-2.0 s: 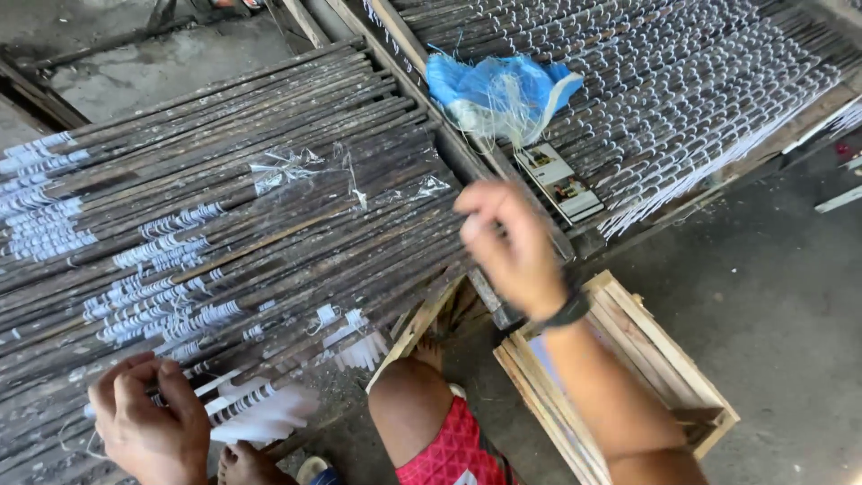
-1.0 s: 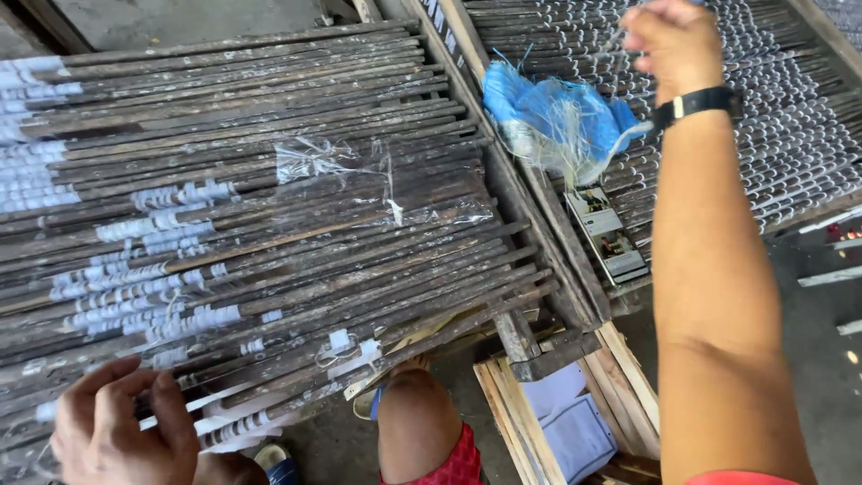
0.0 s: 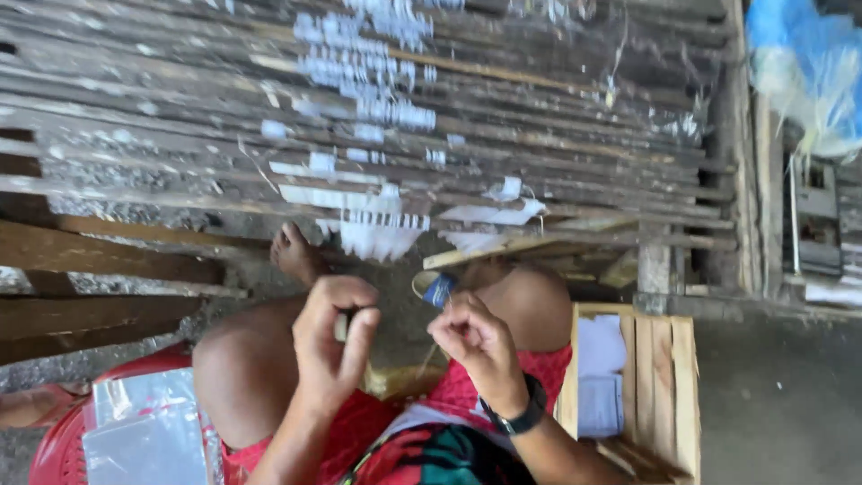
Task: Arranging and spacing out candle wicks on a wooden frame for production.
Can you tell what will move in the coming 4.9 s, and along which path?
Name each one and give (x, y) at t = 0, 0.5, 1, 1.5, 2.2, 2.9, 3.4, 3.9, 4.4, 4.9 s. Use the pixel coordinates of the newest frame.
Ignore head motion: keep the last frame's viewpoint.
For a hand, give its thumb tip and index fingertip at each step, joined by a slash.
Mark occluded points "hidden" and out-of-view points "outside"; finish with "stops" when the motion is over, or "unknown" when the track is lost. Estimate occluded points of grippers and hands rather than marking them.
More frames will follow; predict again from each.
thin pale string: (428, 357) (409, 325) (430, 305) (418, 284) (347, 203) (188, 232) hidden hidden hidden (177, 111)
bunch of white candles with looped wicks: (382, 233) (382, 233) (382, 233) (382, 233) (382, 233) (382, 233) (393, 247) (396, 249) (398, 254) (382, 261)
long wooden rod: (364, 218) (364, 218) (364, 218) (364, 218) (364, 218) (342, 219) (329, 224) (329, 224) (338, 223) (315, 228)
left hand: (365, 310)/(368, 305) (393, 330)/(392, 337) (392, 315)/(391, 288) (389, 288)/(394, 291) (306, 186)/(305, 198) (294, 199)/(294, 209) (261, 145)/(257, 148) unknown
right hand: (436, 331)/(444, 341) (427, 311)/(421, 311) (453, 293)/(447, 293) (446, 273)/(440, 269) (422, 224)/(418, 216) (430, 269)/(429, 255) (415, 241)/(414, 230) (402, 261)/(428, 271) (404, 265)/(407, 257) (388, 273)/(404, 265)

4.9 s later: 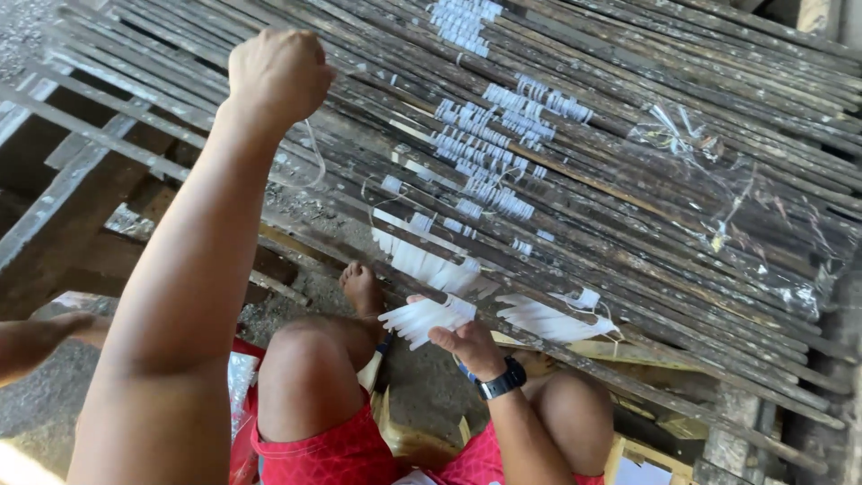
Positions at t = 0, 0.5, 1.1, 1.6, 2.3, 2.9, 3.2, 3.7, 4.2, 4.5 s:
thin pale string: (317, 155) (303, 172) stops
bunch of white candles with looped wicks: (431, 318) (437, 313) (459, 308) (451, 323) stops
long wooden rod: (384, 273) (391, 279) (443, 289) (437, 317) (448, 310) (448, 310) (448, 310) (448, 302) (413, 286) (413, 286)
tied bundle of white candles: (555, 323) (555, 323) (555, 323) (555, 323) (566, 349) (552, 341) (548, 342) (571, 329) stops
right hand: (432, 333)/(449, 330) (434, 334)/(427, 311) (490, 318)/(479, 290) (515, 346)/(499, 328) (573, 319)/(585, 318) (534, 347)/(546, 329) (535, 354)/(541, 339) (624, 341)/(624, 330) (470, 368)/(491, 328) (449, 337)/(465, 306)

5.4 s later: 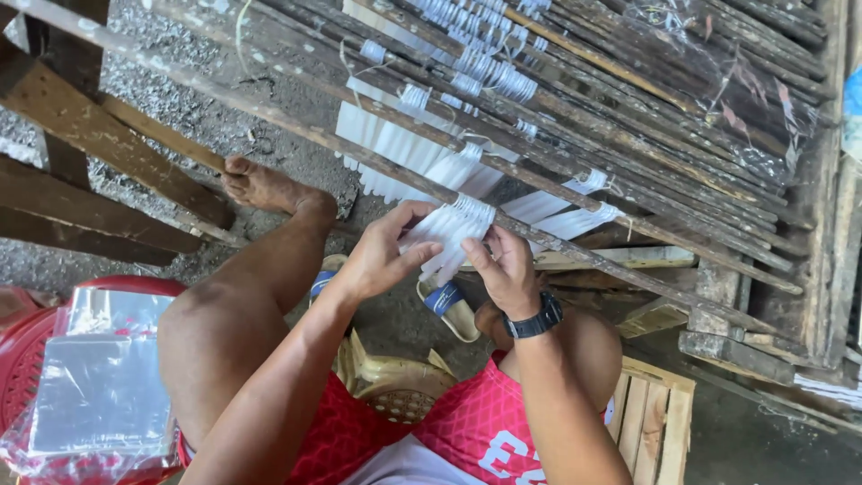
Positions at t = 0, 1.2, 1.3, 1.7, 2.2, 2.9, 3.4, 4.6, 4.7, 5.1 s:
bunch of white candles with looped wicks: (448, 233) (458, 229) (458, 229) (459, 228) (462, 232) (465, 232) (468, 232) (467, 241) stops
left hand: (439, 245)/(437, 213) (430, 217)/(429, 211) (412, 204)/(415, 202) (416, 220)/(412, 207) (430, 223)/(427, 222) (419, 211)/(418, 207) (449, 256)/(454, 235) (455, 257)/(448, 234) (456, 258)/(445, 240) (451, 256)/(441, 246)
right hand: (462, 240)/(464, 229) (454, 230)/(458, 212) (454, 229)/(458, 217) (463, 243)/(467, 233) (458, 241)/(465, 233) (462, 233)/(455, 224) (459, 236)/(456, 220) (461, 241)/(468, 223) (462, 242)/(465, 230) (467, 246)/(468, 232)

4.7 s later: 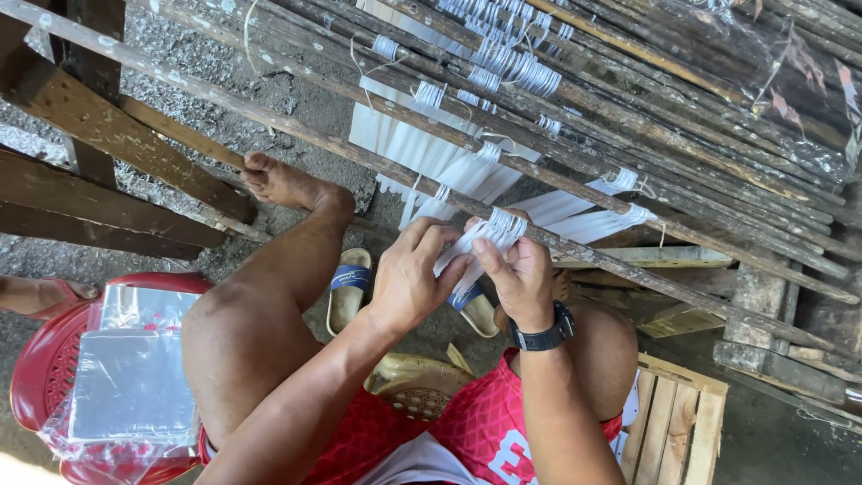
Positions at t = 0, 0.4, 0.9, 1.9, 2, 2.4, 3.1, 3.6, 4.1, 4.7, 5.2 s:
left hand: (470, 257)/(458, 238) (464, 254)/(454, 244) (471, 259)/(468, 215) (455, 237)/(455, 232) (456, 237)/(456, 232) (472, 245)/(468, 223) (475, 251)/(461, 237) (478, 258)/(463, 240) stops
right hand: (475, 240)/(479, 228) (482, 244)/(483, 229) (482, 242)/(483, 224) (490, 243)/(489, 231) (490, 240)/(490, 226) (491, 238)/(493, 227) (487, 239)/(486, 237) (491, 250)/(491, 248) (492, 243)/(486, 239) (501, 243)/(503, 257) (506, 235)/(493, 234)

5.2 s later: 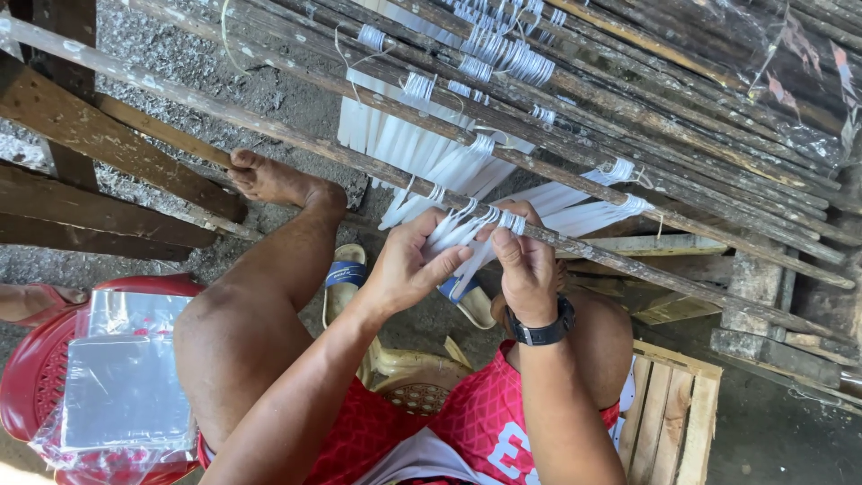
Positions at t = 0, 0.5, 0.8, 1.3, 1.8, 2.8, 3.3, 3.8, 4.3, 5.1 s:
bunch of white candles with looped wicks: (471, 234) (459, 230) (511, 253) (528, 253) (529, 234) (503, 221) (519, 228) (512, 234) (517, 233) (480, 224)
left hand: (468, 250)/(455, 242) (428, 250)/(423, 225) (444, 262)/(446, 232) (453, 259)/(449, 201) (466, 243)/(463, 221) (463, 240)/(456, 225) (470, 242)/(462, 228) (468, 254)/(461, 235) (464, 249)/(457, 249) (448, 245)/(436, 235)
right hand: (499, 231)/(486, 230) (504, 234)/(488, 234) (500, 228)/(487, 204) (486, 236)/(493, 207) (488, 233)/(488, 209) (483, 230)/(483, 216) (485, 234)/(490, 220) (487, 240)/(491, 231) (517, 245)/(509, 228) (518, 244)/(522, 226)

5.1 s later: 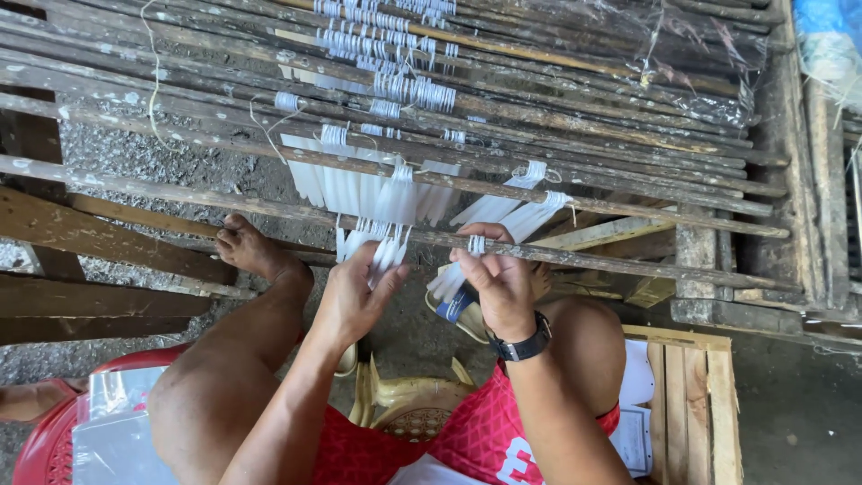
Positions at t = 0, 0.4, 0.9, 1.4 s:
bunch of white candles with looped wicks: (388, 248) (366, 261) stops
left hand: (404, 270)/(394, 262) (373, 291)/(355, 291) (391, 240)/(384, 221) (333, 233)/(344, 205)

